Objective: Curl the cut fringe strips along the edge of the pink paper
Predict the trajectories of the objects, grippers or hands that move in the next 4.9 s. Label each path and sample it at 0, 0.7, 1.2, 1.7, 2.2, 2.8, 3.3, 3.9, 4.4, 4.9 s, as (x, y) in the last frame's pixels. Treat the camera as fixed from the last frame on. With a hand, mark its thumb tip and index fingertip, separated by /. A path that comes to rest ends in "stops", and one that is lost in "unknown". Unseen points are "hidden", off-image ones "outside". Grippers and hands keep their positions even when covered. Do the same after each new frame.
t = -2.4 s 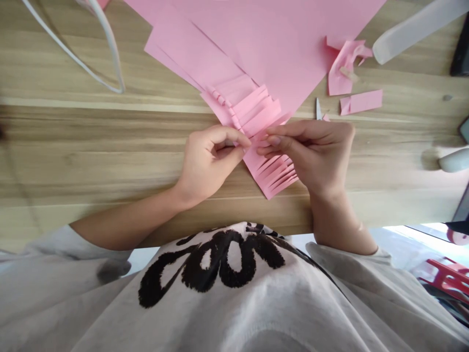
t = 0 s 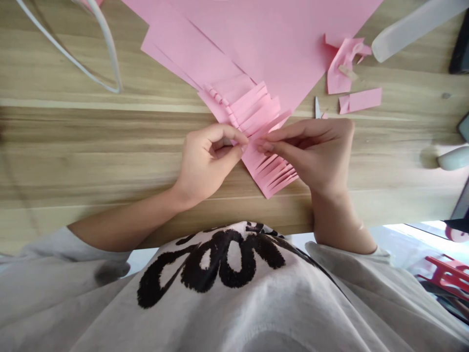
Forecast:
right hand: (263, 145)/(266, 139) (264, 145)/(269, 139) (268, 138)/(271, 133) (267, 139)/(272, 136) (268, 139)/(272, 135) (264, 142)/(270, 138) (263, 138)/(264, 131) (269, 134)/(267, 129) (262, 143)/(265, 136) (266, 141)/(273, 130)

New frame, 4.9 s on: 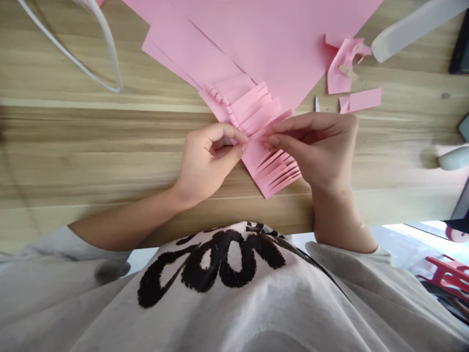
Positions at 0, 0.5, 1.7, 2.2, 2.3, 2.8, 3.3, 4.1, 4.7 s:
right hand: (266, 141)/(273, 130) (264, 145)/(275, 138) (265, 144)/(269, 136) (263, 137)/(270, 135) (263, 137)/(273, 138) (261, 153)/(267, 153) (262, 153)/(267, 140) (268, 141)/(271, 134) (272, 133)/(278, 127)

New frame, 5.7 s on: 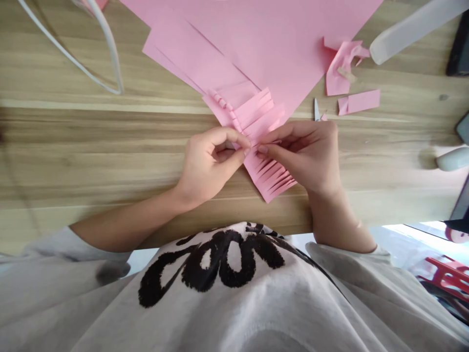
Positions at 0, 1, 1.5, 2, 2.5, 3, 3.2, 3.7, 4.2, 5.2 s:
right hand: (258, 149)/(260, 144) (265, 145)/(265, 136) (263, 148)/(269, 141) (265, 146)/(272, 137) (265, 146)/(267, 137) (264, 146)/(267, 136) (264, 147)/(270, 139) (265, 154)/(265, 143) (264, 150)/(268, 143) (262, 148)/(272, 142)

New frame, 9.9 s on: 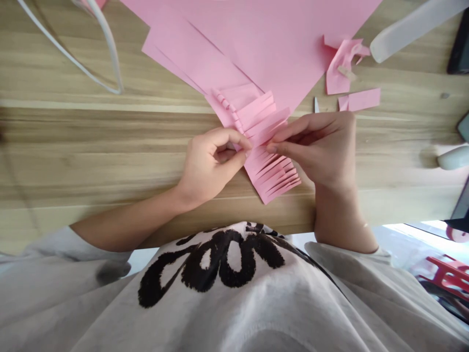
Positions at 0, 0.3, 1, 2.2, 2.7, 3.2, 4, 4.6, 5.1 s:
right hand: (266, 146)/(273, 140) (265, 146)/(271, 141) (264, 149)/(267, 142) (265, 148)/(269, 142) (266, 148)/(268, 141) (263, 149)/(262, 143) (259, 153)/(268, 150) (250, 159)/(265, 157) (258, 154)/(261, 152)

